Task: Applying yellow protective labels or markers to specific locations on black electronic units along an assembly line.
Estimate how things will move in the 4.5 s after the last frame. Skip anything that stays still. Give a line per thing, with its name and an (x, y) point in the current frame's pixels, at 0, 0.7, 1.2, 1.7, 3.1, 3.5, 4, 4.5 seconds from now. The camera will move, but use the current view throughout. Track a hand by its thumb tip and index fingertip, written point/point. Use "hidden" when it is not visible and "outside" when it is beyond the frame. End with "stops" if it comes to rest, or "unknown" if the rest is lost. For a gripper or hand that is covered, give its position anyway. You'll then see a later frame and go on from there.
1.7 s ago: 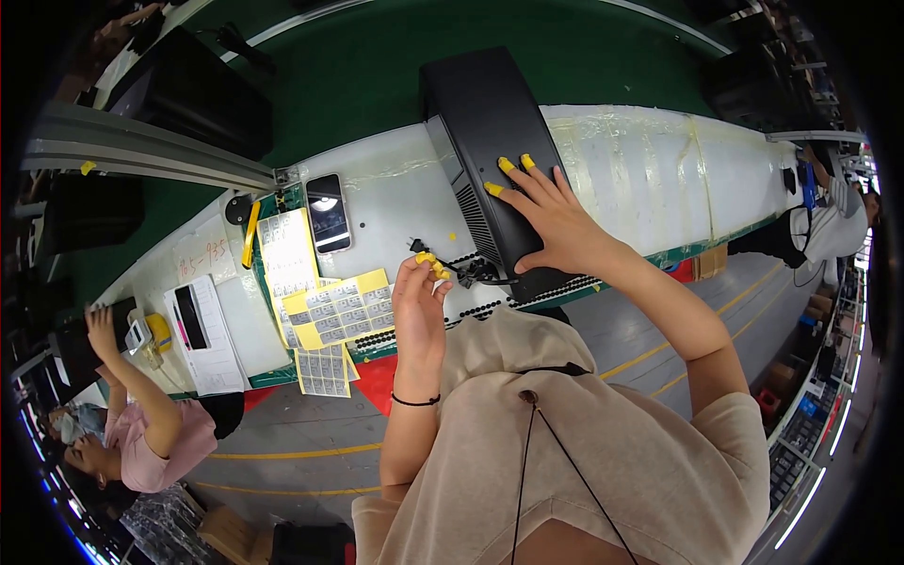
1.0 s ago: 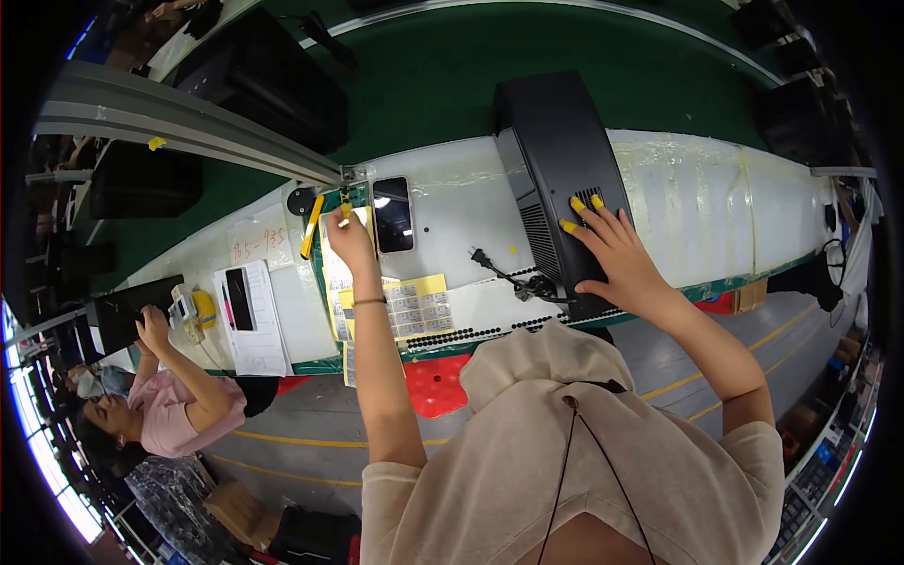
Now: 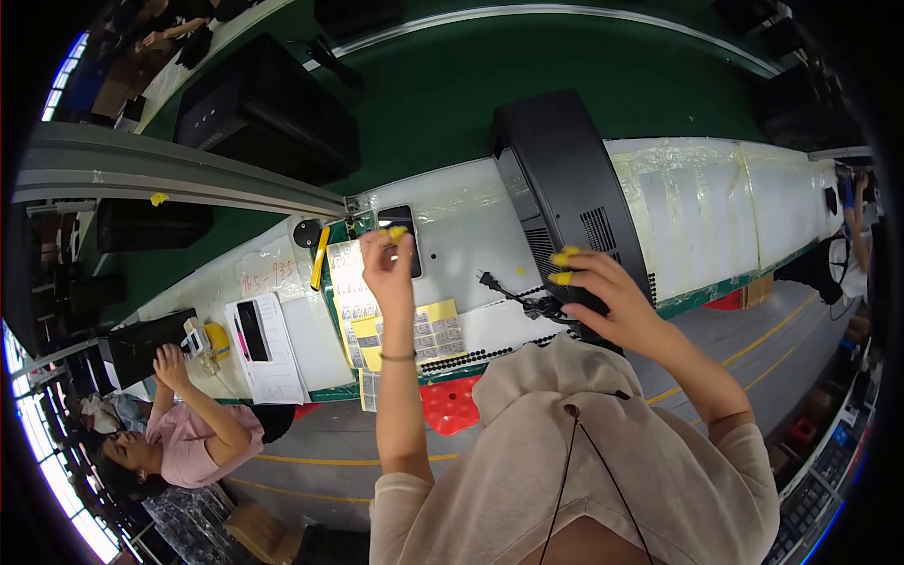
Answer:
left hand: (409, 242)/(399, 238) (532, 329)/(519, 324) (545, 346)/(537, 346) (580, 342)/(572, 336) (482, 324)/(474, 311) (480, 322)/(473, 309) (481, 317)/(473, 305) (479, 314)/(471, 303)
right hand: (570, 313)/(561, 276) (540, 318)/(544, 317) (555, 324)/(560, 323) (589, 323)/(590, 321) (595, 328)/(602, 322) (598, 328)/(605, 322) (600, 330)/(605, 323) (607, 350)/(609, 344)

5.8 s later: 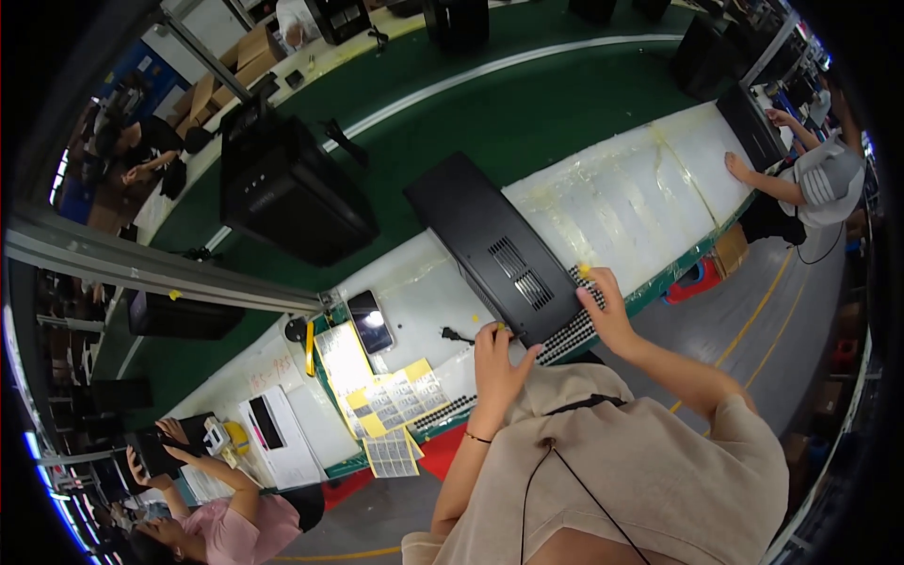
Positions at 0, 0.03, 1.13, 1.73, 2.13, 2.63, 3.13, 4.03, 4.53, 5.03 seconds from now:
black electronic unit: (494, 250) (496, 249) (547, 165) (500, 99) (515, 87) stops
black electronic unit: (297, 191) (297, 191) (297, 191) (297, 191) (297, 191) (321, 181) (336, 207) (448, 227) (489, 248) (487, 250)
left hand: (530, 350)/(509, 336) (534, 349)/(510, 335) (579, 119)/(552, 94) (495, 48)/(474, 37) (490, 55)/(470, 28) (255, 176)/(250, 185) (289, 226)/(270, 221) (462, 314)/(404, 267) (495, 337)/(444, 300) (481, 390)/(469, 368)
right hand: (575, 304)/(569, 293) (582, 291)/(578, 280) (541, 203)/(520, 206) (596, 213)/(576, 208) (576, 217)/(561, 214) (562, 212)/(549, 213) (511, 191)/(487, 210) (502, 204)/(480, 216) (522, 236)/(509, 241) (551, 319)/(549, 312)

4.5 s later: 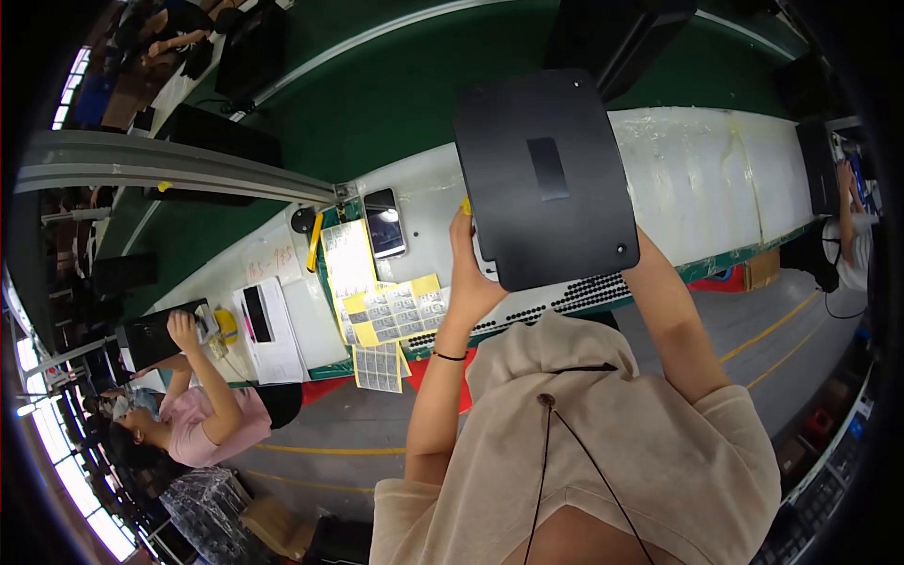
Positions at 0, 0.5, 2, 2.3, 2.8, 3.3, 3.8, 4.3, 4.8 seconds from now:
left hand: (519, 274)/(474, 220) (487, 321)/(480, 295) (493, 325)/(503, 310) (493, 308)/(498, 298) (500, 286)/(488, 275) (465, 287)/(443, 271) (496, 279)/(481, 255) (505, 293)/(516, 289) (439, 282)/(425, 269)
right hand: (575, 174)/(559, 175) (578, 270)/(578, 262) (546, 307)/(544, 303) (585, 268)/(589, 265) (625, 259)/(638, 255) (633, 260)/(642, 251) (608, 243)/(640, 190) (607, 249)/(639, 194) (608, 95)/(618, 83)

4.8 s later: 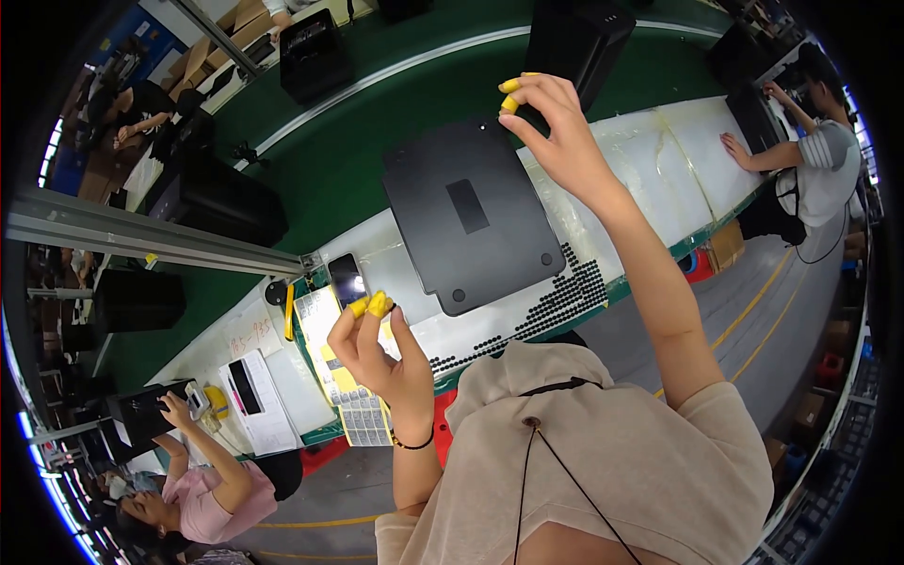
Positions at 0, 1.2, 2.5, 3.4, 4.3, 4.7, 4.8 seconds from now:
yellow sheet of silver labels: (353, 370) (353, 370) (365, 345) (443, 418) (383, 346) stops
left hand: (397, 316)/(380, 302) (391, 153)/(353, 128) (346, 351)/(340, 346) (425, 383)/(439, 378) (340, 354)/(341, 355) (338, 356)/(329, 350) (338, 355)/(328, 350)
right hand: (509, 123)/(517, 111) (511, 152)/(499, 135) (495, 138)/(495, 101) (465, 384)/(465, 384) (468, 185)/(460, 142) stops

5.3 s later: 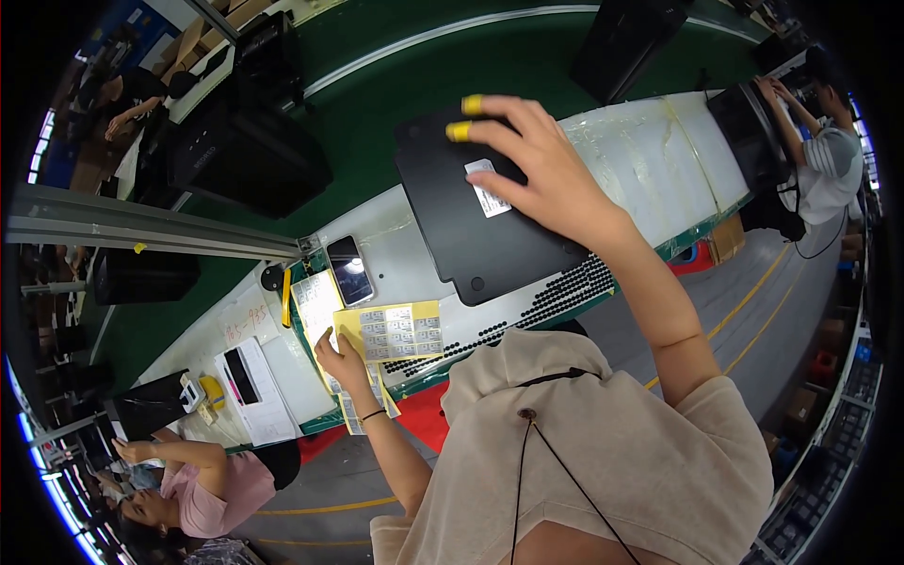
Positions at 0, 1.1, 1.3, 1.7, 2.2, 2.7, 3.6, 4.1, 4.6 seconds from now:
black electronic unit: (490, 203) (490, 203) (485, 198) (489, 155) (476, 201) (464, 183) (445, 157) stops
silver printed label: (489, 188) (460, 197) (462, 201) (436, 154) hidden hidden hidden hidden hidden
left hand: (340, 336)/(329, 331) (425, 306)/(393, 270) (485, 324)/(407, 262) (476, 255)/(374, 215) (405, 192)/(369, 178) (321, 283)/(320, 279) (358, 230)/(355, 226) (445, 207)/(432, 201) (446, 217)/(437, 214)
right hand: (485, 161)/(478, 123) (774, 447)/(753, 469) (604, 244)/(573, 207) (528, 240)/(513, 166) (453, 81)/(443, 106) (445, 84)/(464, 93) (451, 177)/(449, 167) (459, 211)/(461, 194) (493, 151)/(496, 143)

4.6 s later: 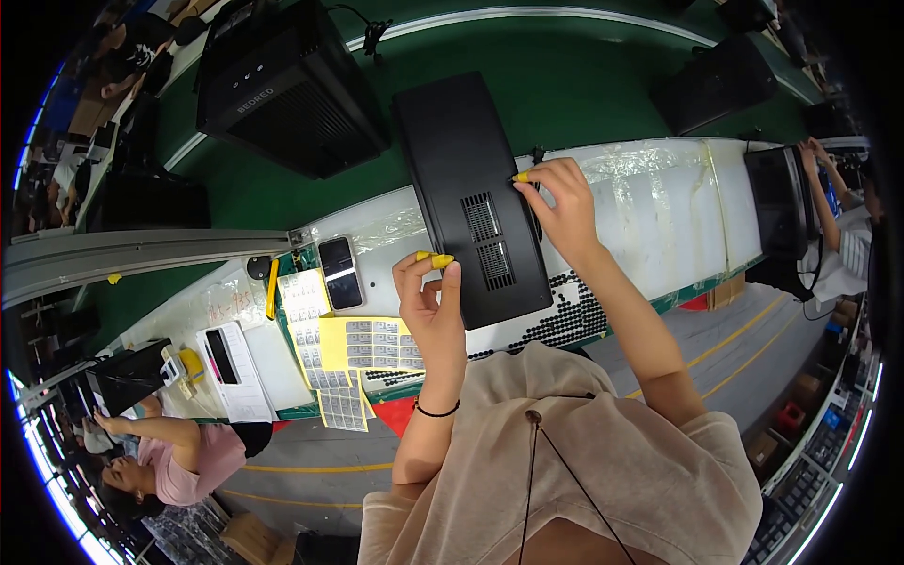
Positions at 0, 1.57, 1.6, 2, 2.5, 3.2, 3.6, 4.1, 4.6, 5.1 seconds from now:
black electronic unit: (472, 198) (477, 198) (477, 198) (478, 198) (481, 196) (489, 198) (494, 198) (493, 198) (505, 200) (505, 200)
left hand: (456, 268)/(446, 262) (460, 273)/(454, 268) (462, 273)/(456, 270) (470, 273)/(466, 270) (491, 260)/(481, 253) (497, 260)/(489, 254) (500, 261)/(492, 254) (497, 259)/(487, 252) (483, 288)/(491, 282) (510, 327)/(508, 328)
right hand: (521, 188)/(527, 180) (511, 179)/(516, 160) (511, 179)/(514, 161) (517, 182)/(519, 163) (533, 187)/(538, 182) (537, 181)/(540, 176) (534, 186)/(543, 133) (533, 186)/(541, 155) (522, 288)/(527, 274) (525, 324)/(535, 316)

